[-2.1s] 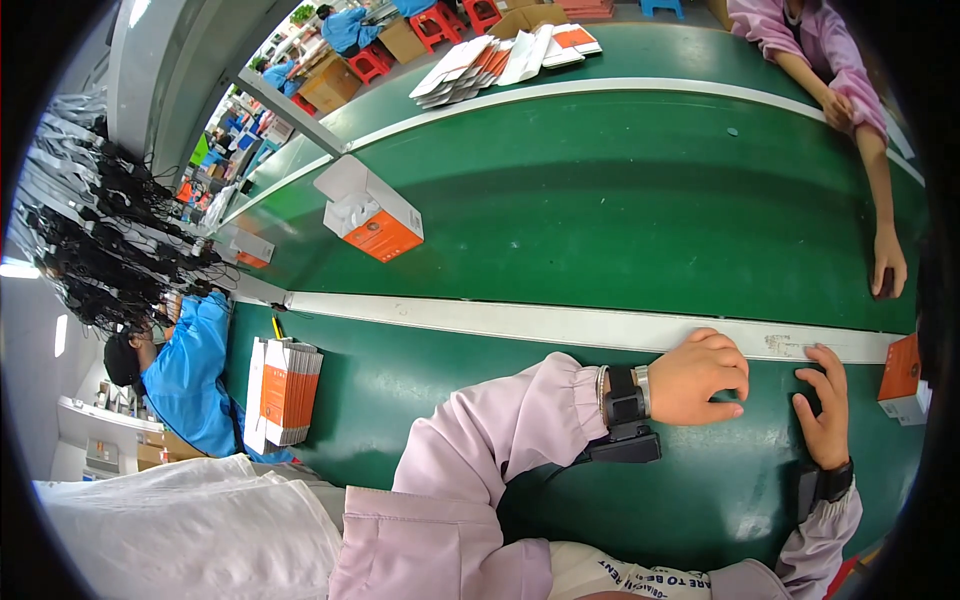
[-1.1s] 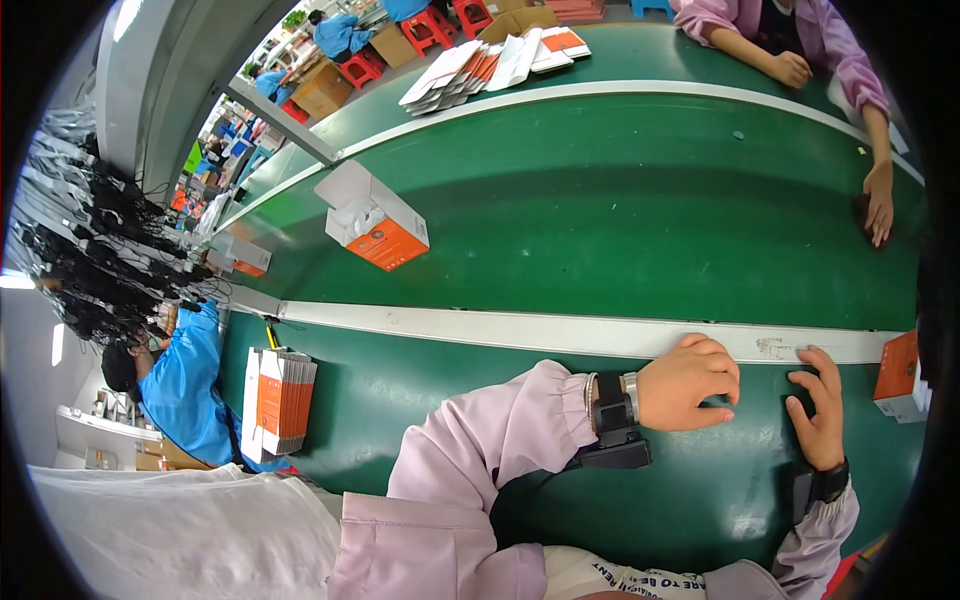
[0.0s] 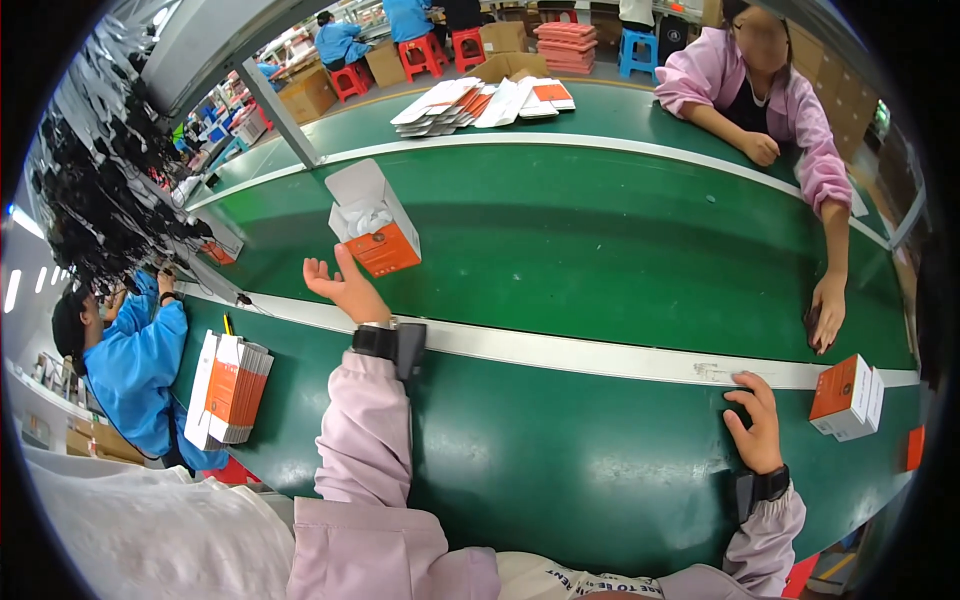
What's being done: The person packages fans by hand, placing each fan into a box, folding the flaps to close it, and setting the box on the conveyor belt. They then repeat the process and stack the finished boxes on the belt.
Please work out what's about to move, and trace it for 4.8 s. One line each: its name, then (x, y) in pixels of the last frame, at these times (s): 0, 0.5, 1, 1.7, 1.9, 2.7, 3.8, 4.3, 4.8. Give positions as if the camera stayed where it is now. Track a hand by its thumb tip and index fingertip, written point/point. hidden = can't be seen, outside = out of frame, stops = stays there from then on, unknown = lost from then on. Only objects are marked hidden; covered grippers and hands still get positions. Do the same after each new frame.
orange and white fan box: (377, 231) (397, 239) (704, 395) (716, 411) (716, 410) (717, 418) (715, 421) (714, 415) (807, 375)
left hand: (343, 245)/(315, 252) (371, 228)/(374, 220) (692, 418)/(672, 340) (705, 462)/(712, 372) (703, 460)/(701, 364) (705, 454)/(710, 401) (692, 430)/(699, 417) (674, 428)/(677, 417) (677, 385)/(685, 347)
right hand: (729, 419)/(731, 401) (727, 412)/(730, 397) (684, 435)/(736, 403) (692, 434)/(748, 397) (705, 451)/(759, 413) (699, 453)/(747, 427) (694, 458)/(714, 436) (685, 456)/(702, 443) (762, 396)/(774, 393)

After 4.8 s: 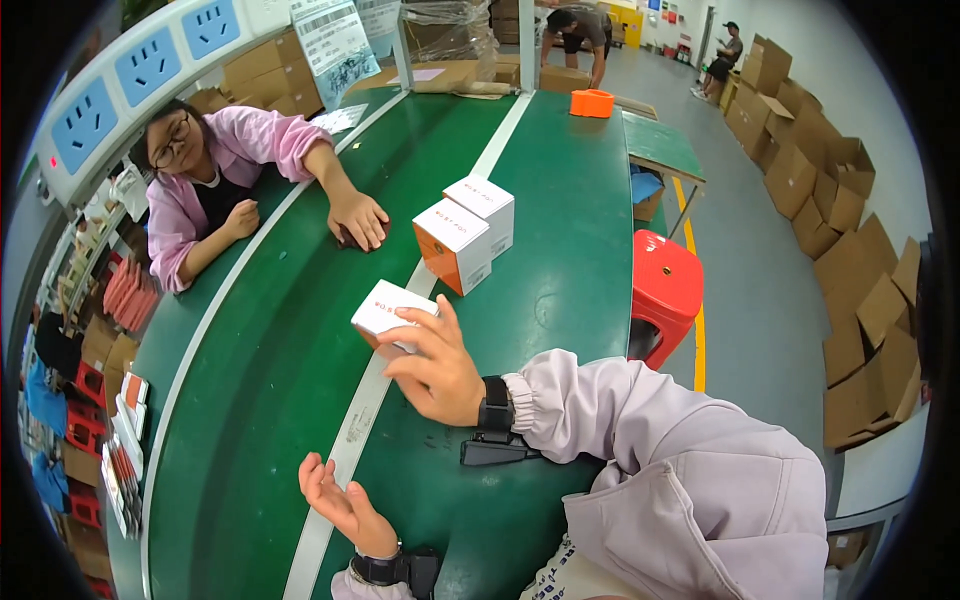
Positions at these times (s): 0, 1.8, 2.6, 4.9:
orange and white fan box: (394, 319) (456, 258) stops
left hand: (347, 482)/(316, 462) (412, 481)/(412, 471) (412, 480)/(412, 470) unknown
right hand: (396, 382)/(391, 375) (384, 406)/(385, 401) unknown

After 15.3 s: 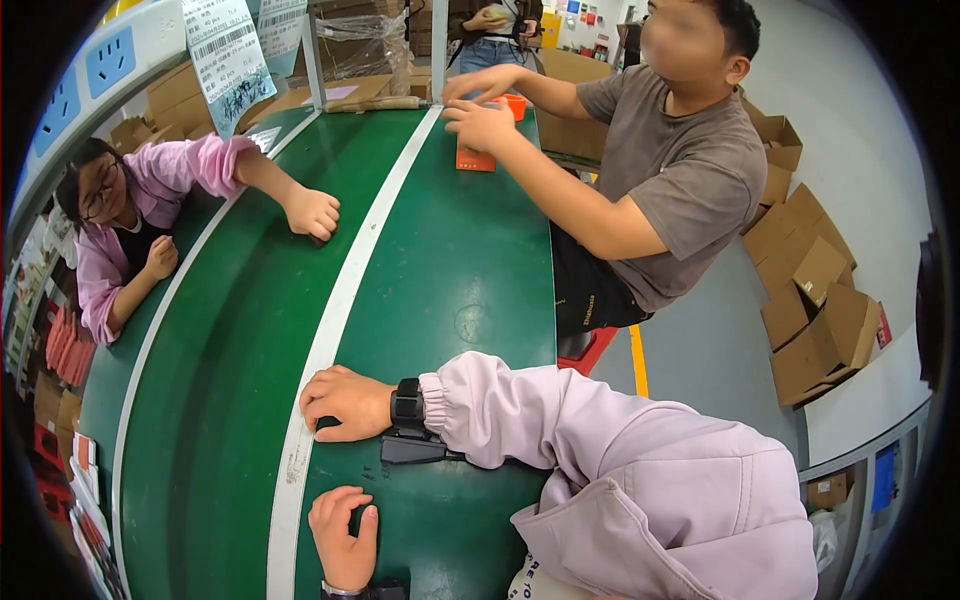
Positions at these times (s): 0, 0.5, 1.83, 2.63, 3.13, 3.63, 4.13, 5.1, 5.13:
right hand: (324, 439)/(320, 433) (326, 439)/(321, 433) (328, 440)/(323, 432) (327, 440)/(326, 434) (326, 440)/(323, 433) (316, 490)/(290, 474) (349, 536)/(320, 542) stops

